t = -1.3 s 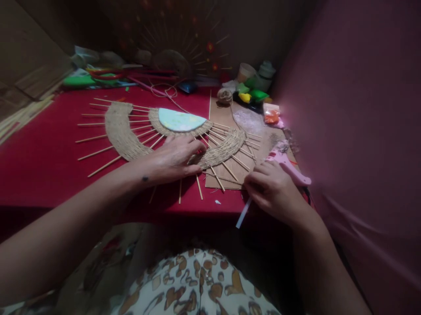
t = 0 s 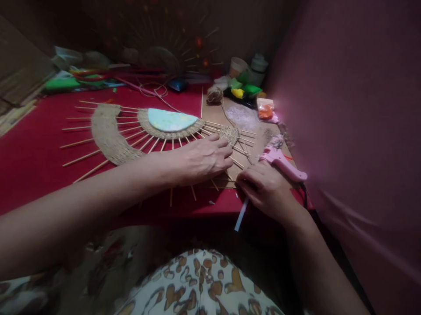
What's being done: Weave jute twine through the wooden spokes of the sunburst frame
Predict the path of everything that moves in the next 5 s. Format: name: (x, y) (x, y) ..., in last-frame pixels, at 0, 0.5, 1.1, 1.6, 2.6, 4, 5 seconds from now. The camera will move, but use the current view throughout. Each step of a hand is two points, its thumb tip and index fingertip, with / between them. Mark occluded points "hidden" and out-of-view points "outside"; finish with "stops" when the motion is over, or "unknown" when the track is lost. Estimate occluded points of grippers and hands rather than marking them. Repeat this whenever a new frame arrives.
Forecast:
woven sunburst frame with wooden spokes: (164, 136) (164, 136) (163, 133) (160, 131) (160, 132) (157, 134) (156, 136)
strand of jute twine: (237, 182) (237, 165) (228, 146) (217, 157) (236, 177) (239, 162) (222, 159)
left hand: (224, 168)/(222, 172) (221, 165)/(220, 171) (204, 162)/(208, 155) (189, 165)/(186, 162) (201, 168)/(197, 159) (199, 167)/(197, 160) (207, 170)/(204, 160)
right hand: (241, 180)/(238, 185) (240, 162)/(238, 167) (229, 144)/(229, 147) (213, 160)/(214, 164) (241, 177)/(237, 181) (243, 161)/(241, 166) (222, 159)/(220, 161)

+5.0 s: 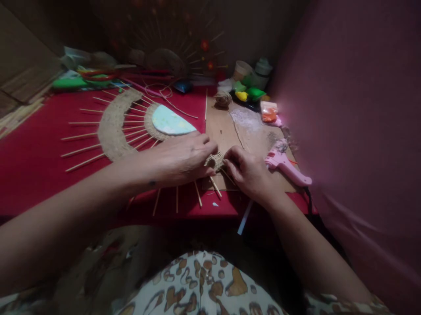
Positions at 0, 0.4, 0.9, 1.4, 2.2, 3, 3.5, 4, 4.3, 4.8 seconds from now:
ball of jute twine: (222, 100) (222, 100) (230, 102) (243, 104) stops
strand of jute twine: (226, 161) (236, 167) (243, 175) (250, 177) (251, 175) (232, 152) (245, 158) (261, 151) (261, 151) (243, 144)
left hand: (211, 172)/(208, 161) (215, 174)/(214, 160) (215, 169)/(216, 160) (213, 166)/(213, 157) (213, 167)/(214, 160) (219, 157)/(218, 147) (243, 149)/(230, 162) (249, 167)/(248, 165) (254, 154)/(253, 160) (244, 149)/(237, 148)
right hand: (227, 161)/(225, 163) (238, 166)/(237, 168) (248, 173)/(243, 176) (255, 176)/(251, 183) (257, 175)/(252, 182) (236, 147)/(229, 149) (256, 137)/(251, 136) (304, 121)/(282, 122) (309, 123)/(286, 123) (239, 166)/(234, 161)

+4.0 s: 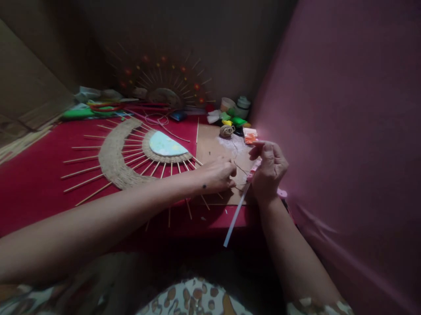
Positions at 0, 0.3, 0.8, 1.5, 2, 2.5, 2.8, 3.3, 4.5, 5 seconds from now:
strand of jute twine: (241, 169) (242, 169) (224, 164) (206, 177) (209, 185) (240, 209) (237, 208) (188, 187) (176, 192) (190, 217)
left hand: (234, 183)/(233, 181) (237, 172)/(237, 177) (225, 167)/(220, 167) (208, 180)/(201, 184) (209, 189)/(204, 195) (239, 221)/(240, 229) (233, 223)/(234, 233) (190, 190)/(185, 195) (176, 194)/(172, 197) (182, 230)/(186, 232)
right hand: (267, 146)/(253, 146) (271, 147)/(257, 147) (225, 183)/(220, 178) (224, 178)/(222, 184) (218, 177)/(221, 185) (219, 177)/(221, 183) (220, 178)/(224, 185) (219, 177)/(223, 185) (201, 199)/(197, 197) (205, 199)/(199, 195)

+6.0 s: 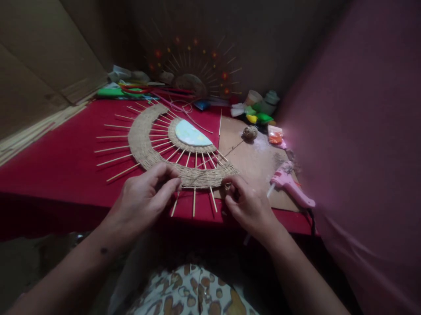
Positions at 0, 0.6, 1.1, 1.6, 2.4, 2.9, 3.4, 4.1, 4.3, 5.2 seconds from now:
strand of jute twine: (182, 179) (172, 177) (174, 169) (173, 171) (173, 171) (174, 171) (197, 173) (220, 175) stops
left hand: (180, 181)/(176, 182) (174, 177)/(170, 177) (174, 174)/(174, 176) (172, 175)/(172, 180) (174, 174)/(172, 175) (175, 173)/(172, 174) unknown
right hand: (232, 194)/(222, 183) (210, 183)/(206, 187) (193, 174)/(193, 176) (189, 171)/(189, 175) (224, 172)/(222, 175) (222, 177)/(224, 180) (227, 177)/(225, 181) (227, 176)/(225, 179) (227, 175)/(225, 179) (227, 178)/(225, 180)

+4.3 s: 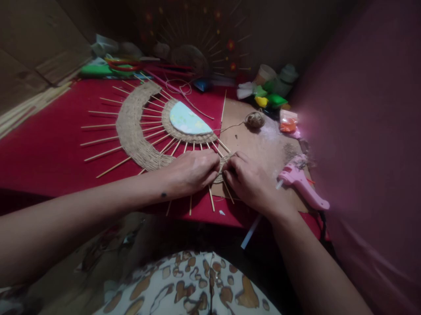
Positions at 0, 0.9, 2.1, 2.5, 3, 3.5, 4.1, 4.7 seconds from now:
woven sunburst frame with wooden spokes: (176, 136) (176, 136) (175, 137) (170, 137) stops
strand of jute twine: (220, 169) (220, 170) (219, 173) (160, 165) (166, 164) (157, 164) (155, 182) (150, 215)
left hand: (215, 172)/(212, 174) (217, 173)/(214, 174) (215, 171)/(215, 174) (160, 163)/(173, 164) (162, 173)/(166, 175) (156, 171)/(159, 173) (146, 183)/(148, 188) (135, 219)/(147, 224)
right hand: (227, 169)/(225, 174) (227, 173)/(225, 175) (225, 172)/(222, 177) (231, 170)/(224, 171) (229, 166)/(219, 166) (230, 178)/(218, 173) (184, 180)/(180, 183) (180, 188)/(178, 192)

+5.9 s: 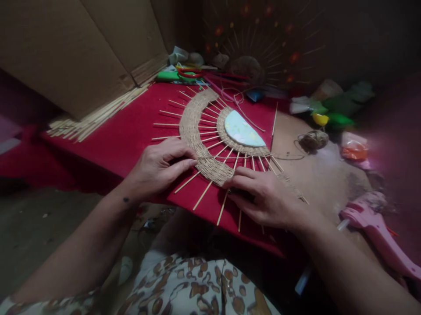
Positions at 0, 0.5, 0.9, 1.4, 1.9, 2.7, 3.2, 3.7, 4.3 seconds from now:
strand of jute twine: (199, 158) (195, 161) (195, 164) (176, 190) (174, 195) (181, 156) (190, 141) (180, 145) (180, 151)
left hand: (195, 162)/(197, 163) (191, 164)/(195, 166) (191, 165)/(194, 168) (172, 188)/(170, 192) (168, 192)/(166, 199) (178, 158)/(175, 164) (190, 143)/(190, 147) (181, 150)/(183, 151) (179, 154)/(182, 158)
right hand: (235, 195)/(223, 192) (231, 174)/(220, 177) (205, 171)/(199, 172) (203, 175)/(202, 177) (202, 174)/(203, 178) (206, 175)/(203, 179) (229, 182)/(230, 187) (232, 176)/(223, 179) (205, 163)/(198, 166)

